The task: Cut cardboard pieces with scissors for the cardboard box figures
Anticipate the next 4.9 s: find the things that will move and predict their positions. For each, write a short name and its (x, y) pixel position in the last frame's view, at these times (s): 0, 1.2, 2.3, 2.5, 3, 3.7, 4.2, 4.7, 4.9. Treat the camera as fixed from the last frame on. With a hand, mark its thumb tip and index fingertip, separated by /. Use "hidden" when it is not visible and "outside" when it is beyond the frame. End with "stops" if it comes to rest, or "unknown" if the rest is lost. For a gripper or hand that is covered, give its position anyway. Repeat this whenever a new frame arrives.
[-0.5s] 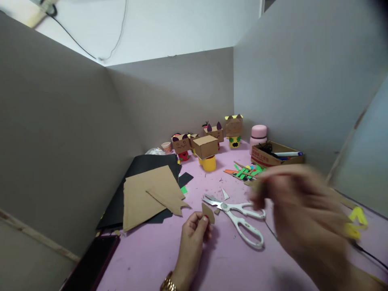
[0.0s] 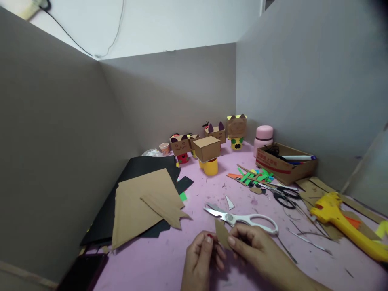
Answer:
white-handled scissors: (235, 219) (235, 219) (234, 223) (233, 223) (230, 223) (222, 226) (221, 233) stops
small leaf-shaped cardboard piece: (222, 234) (218, 237) (212, 234) (206, 230) (198, 232) (190, 225) (192, 226) stops
left hand: (213, 233)/(223, 250) (217, 240)/(217, 252) (211, 235)/(211, 248) (206, 229)/(204, 241) (199, 229)/(192, 240) (195, 225)/(194, 226) (196, 228)/(197, 226) (198, 230)/(198, 228) (199, 230)/(199, 227)
right hand: (225, 238)/(230, 251) (224, 238)/(224, 247) (243, 236)/(238, 228) (249, 241)/(241, 228) (249, 240)/(234, 225) (236, 254)/(223, 225) (237, 263)/(221, 232) stops

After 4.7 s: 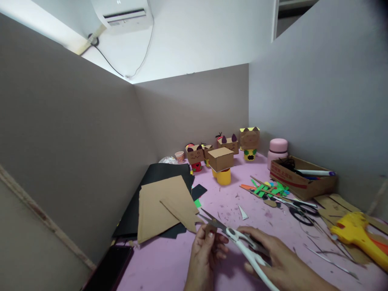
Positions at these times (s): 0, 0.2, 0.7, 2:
white-handled scissors: (236, 237) (236, 237) (237, 238) (246, 237)
small leaf-shaped cardboard piece: (211, 229) (211, 229) (212, 230) (233, 255)
left hand: (215, 231)/(215, 230) (216, 231)/(216, 229) (216, 231)/(215, 234) (242, 261)/(234, 261)
right hand: (250, 269)/(235, 238) (251, 270)/(234, 237) (247, 268)/(233, 246) (241, 262)/(245, 270)

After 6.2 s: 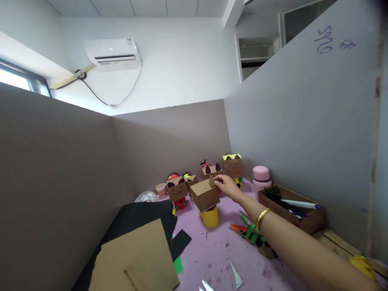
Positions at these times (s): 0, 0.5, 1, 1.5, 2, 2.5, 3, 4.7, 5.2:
small leaf-shaped cardboard piece: (212, 182) (212, 182) (219, 226) (226, 249) (228, 266) (228, 269) (227, 269) (211, 181) (224, 271)
jagged cardboard strip: (149, 276) (149, 276) (149, 276) outside outside (153, 268) (161, 258) (163, 252) (153, 265)
right hand: (212, 181)/(212, 181) (213, 180)/(213, 181) (222, 230)/(220, 232) (227, 252)/(229, 262) (231, 271)/(232, 277) (232, 276)/(232, 281) (233, 277)/(229, 279) (210, 182)/(210, 180) (221, 268)/(227, 270)

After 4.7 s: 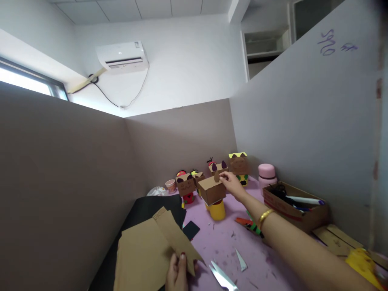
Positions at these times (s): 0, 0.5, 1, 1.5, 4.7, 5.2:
small leaf-shaped cardboard piece: (217, 177) (229, 256) stops
jagged cardboard strip: (176, 236) (169, 245) (159, 255) (158, 258) (170, 256) (170, 256)
black card rectangle: (190, 230) (190, 230) (190, 230) (191, 234) (222, 166) (221, 171)
left hand: (186, 251)/(185, 250) (176, 256)/(179, 258) (169, 260)/(173, 262) (168, 263)/(172, 264) unknown
right hand: (217, 177)/(216, 176) (227, 252)/(233, 254) (202, 228)/(204, 228) (196, 223)/(198, 224) (225, 162)/(224, 164) (223, 166)/(222, 166)

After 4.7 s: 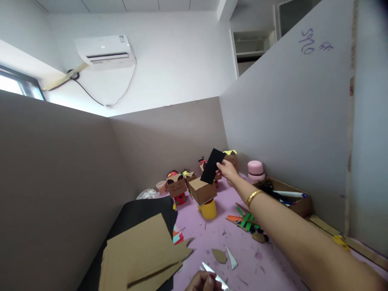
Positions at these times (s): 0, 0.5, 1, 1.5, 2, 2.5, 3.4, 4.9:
black card rectangle: (212, 166) (212, 171) (207, 223) (212, 286) outside outside outside (150, 261)
right hand: (215, 162)/(214, 163) (214, 165)/(213, 166) (206, 207)/(208, 211) (219, 288)/outside outside outside outside (242, 290)/outside

